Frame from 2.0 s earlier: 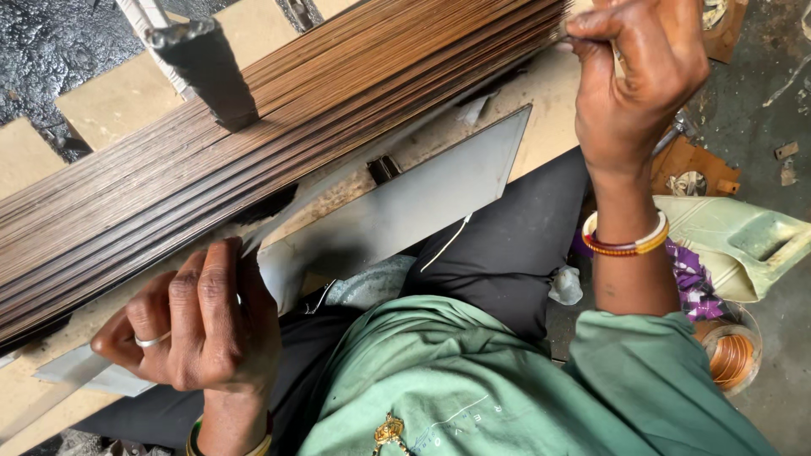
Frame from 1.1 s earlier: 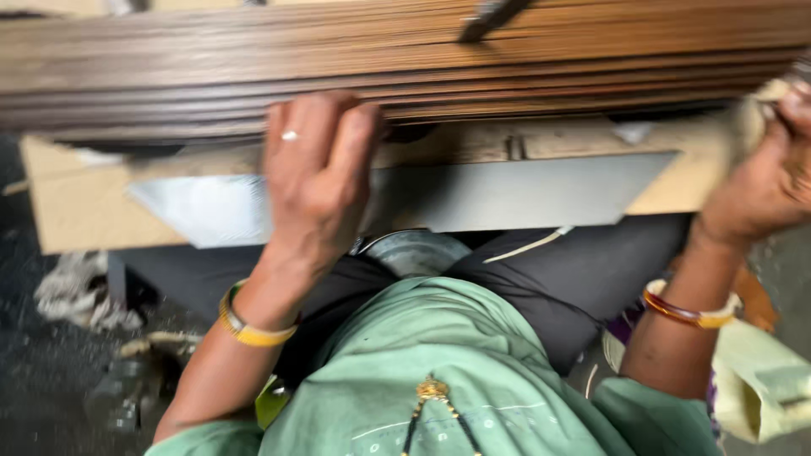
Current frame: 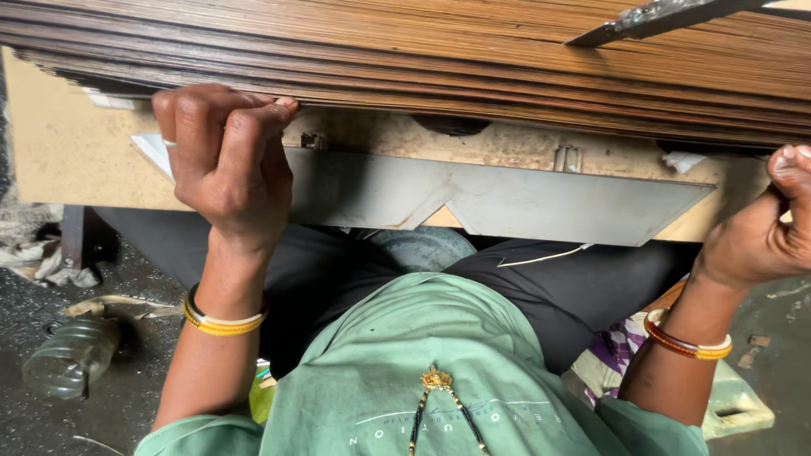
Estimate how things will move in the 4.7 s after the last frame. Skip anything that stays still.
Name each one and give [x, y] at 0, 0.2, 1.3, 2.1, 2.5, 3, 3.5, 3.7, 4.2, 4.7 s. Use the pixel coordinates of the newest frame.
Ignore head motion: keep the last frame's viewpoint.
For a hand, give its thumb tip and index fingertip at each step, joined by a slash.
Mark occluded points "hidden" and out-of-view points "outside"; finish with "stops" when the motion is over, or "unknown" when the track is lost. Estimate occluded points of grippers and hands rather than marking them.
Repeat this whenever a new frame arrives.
notched grey metal strip: [463, 118] [455, 123] [450, 107] hidden hidden hidden hidden hidden hidden hidden
notched grey metal strip: [444, 186] [444, 186] [444, 184] [424, 183] [439, 160] [442, 149] [478, 166] [463, 175] [438, 140] [486, 124]
left hand: [287, 100]/[282, 112] [270, 97]/[266, 119] [428, 228]/[421, 149] [336, 184]/[341, 170] [63, 87]/[43, 95] [17, 67]/[10, 61] [172, 108]/[156, 101] [95, 109]/[79, 87] outside unknown
right hand: [771, 172]/[773, 154] [748, 171]/[738, 170] [472, 220]/[497, 162] [519, 210]/[534, 209] [510, 179]/[512, 177] [520, 168]/[523, 162] [545, 181]/[543, 181] [534, 178]/[531, 178] [521, 157]/[519, 154] [518, 160]/[530, 146]

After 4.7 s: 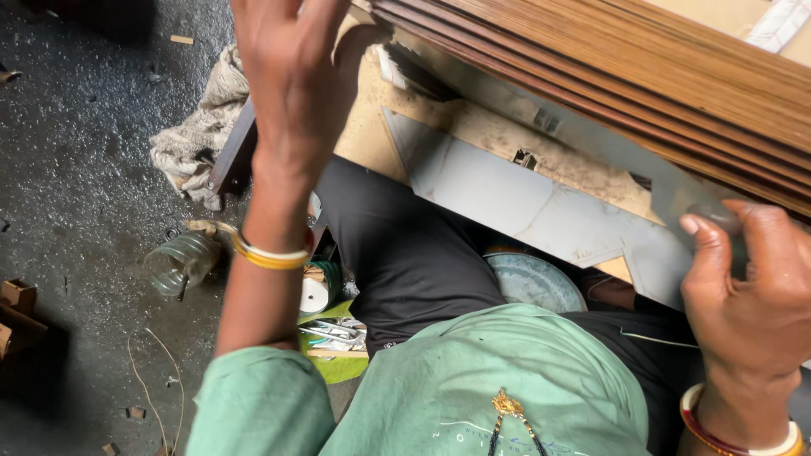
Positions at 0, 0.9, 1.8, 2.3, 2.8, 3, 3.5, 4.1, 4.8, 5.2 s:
notched grey metal strip: [691, 196] [666, 204] [674, 207] [697, 203] [690, 181] [687, 183] [683, 181] [692, 181] [687, 187] [680, 186]
right hand: [706, 241]/[728, 232] [682, 256]/[702, 249] [692, 252]/[702, 252] [712, 236]/[722, 220] [757, 230]/[770, 227] [770, 237]/[795, 232] [755, 207]/[776, 228] [779, 215]/outside outside [802, 303]/outside

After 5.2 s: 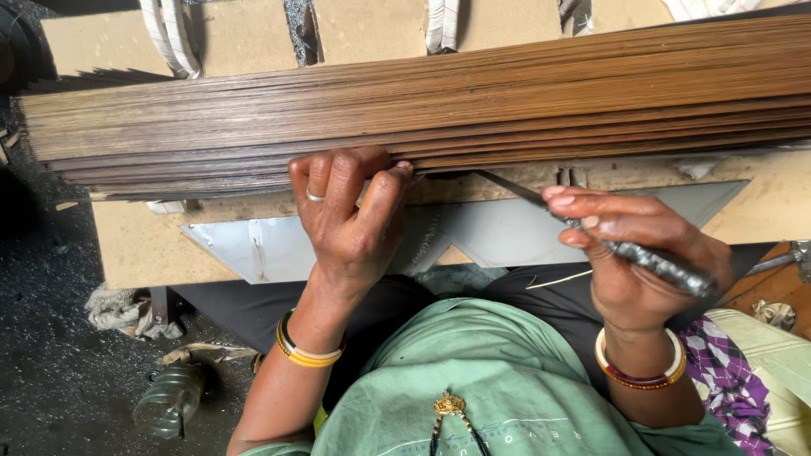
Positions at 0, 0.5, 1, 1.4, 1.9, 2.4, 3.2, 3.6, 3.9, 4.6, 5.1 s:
knife with tape-wrapped handle: [615, 241] [590, 45] [581, 65] stops
notched grey metal strip: [452, 225] [452, 225] [452, 225] [452, 225] [452, 225] [450, 219] [455, 217] [446, 232] [453, 226] [459, 194] [477, 214]
left hand: [406, 167]/[398, 178] [325, 177]/[319, 165] [200, 182]/[186, 188] [216, 181]/[217, 196] [225, 177]/[226, 188] [433, 262]/[400, 199] [445, 259]/[408, 195] [432, 279]/[396, 203] [380, 235]/[376, 228] [402, 199]/[400, 186] [455, 207]/[449, 201]
right hand: [583, 224]/[613, 222] [633, 36]/[645, 19] [610, 154]/[607, 156] [630, 151]/[622, 166] [635, 158]/[625, 162] [473, 258]/[488, 193] [478, 249]/[488, 192] [466, 264]/[486, 212] [529, 242]/[528, 220] outside outside

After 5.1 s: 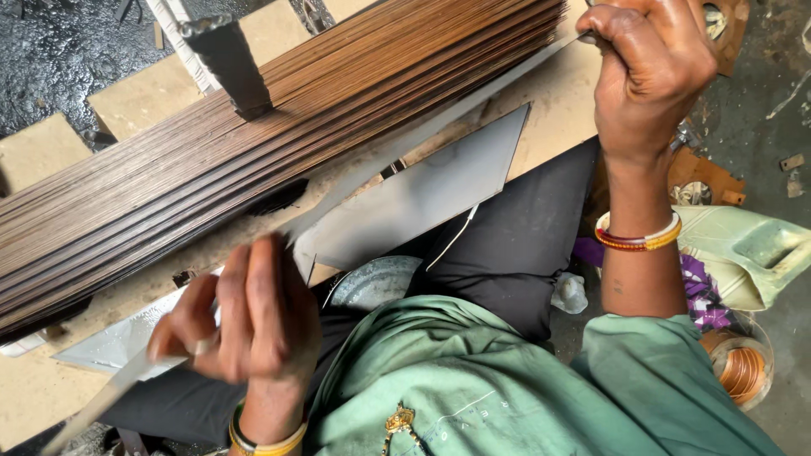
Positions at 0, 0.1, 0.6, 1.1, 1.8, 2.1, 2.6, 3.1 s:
notched grey metal strip: [289, 231] [290, 209] [283, 192] [286, 191] [281, 194] [279, 203] [265, 193] [265, 193]
left hand: [280, 232]/[268, 229] [278, 209]/[270, 205] [241, 212]/[226, 207] [244, 211]/[235, 211] [115, 271]/[115, 289] [121, 292]/[126, 301] [312, 284]/[249, 244] [338, 292]/[277, 237]
right hand: [609, 29]/[591, 26] [613, 27]/[598, 24] [604, 28]/[600, 23] [593, 38]/[587, 35] [543, 70]/[529, 83] [540, 73]/[526, 89] [461, 143]/[449, 124] [364, 252]/[350, 207]

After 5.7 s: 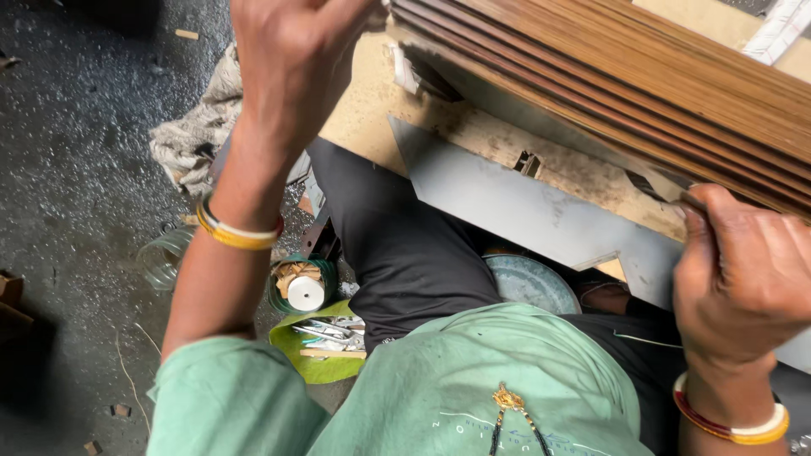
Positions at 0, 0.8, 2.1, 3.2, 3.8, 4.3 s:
notched grey metal strip: [678, 193] [674, 185] [691, 195] [675, 176] [665, 178] [654, 184]
left hand: [360, 17]/[356, 20] [383, 55]/[377, 55] [644, 178]/[661, 162] [564, 139]/[591, 127] [446, 73]/[429, 74] [450, 85]/[439, 93]
right hand: [697, 223]/[706, 211] [752, 222]/[763, 226] [804, 308]/outside outside outside outside

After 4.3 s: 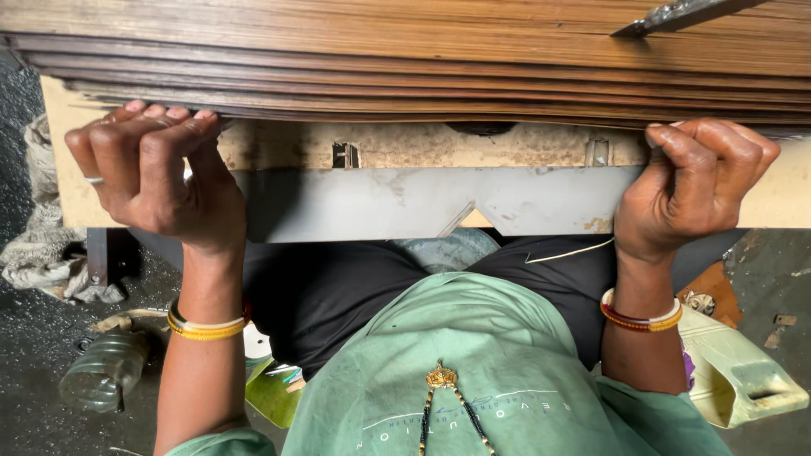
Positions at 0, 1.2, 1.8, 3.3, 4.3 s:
notched grey metal strip: [475, 189] [474, 184] [477, 183] [468, 119] [483, 123]
left hand: [214, 110]/[208, 123] [452, 236]/[438, 155] [386, 197]/[388, 173] [462, 121]/[462, 118] [297, 117]/[301, 119]
right hand: [669, 139]/[656, 135] [495, 230]/[521, 162] [554, 213]/[555, 183] outside [777, 144]/[761, 148]

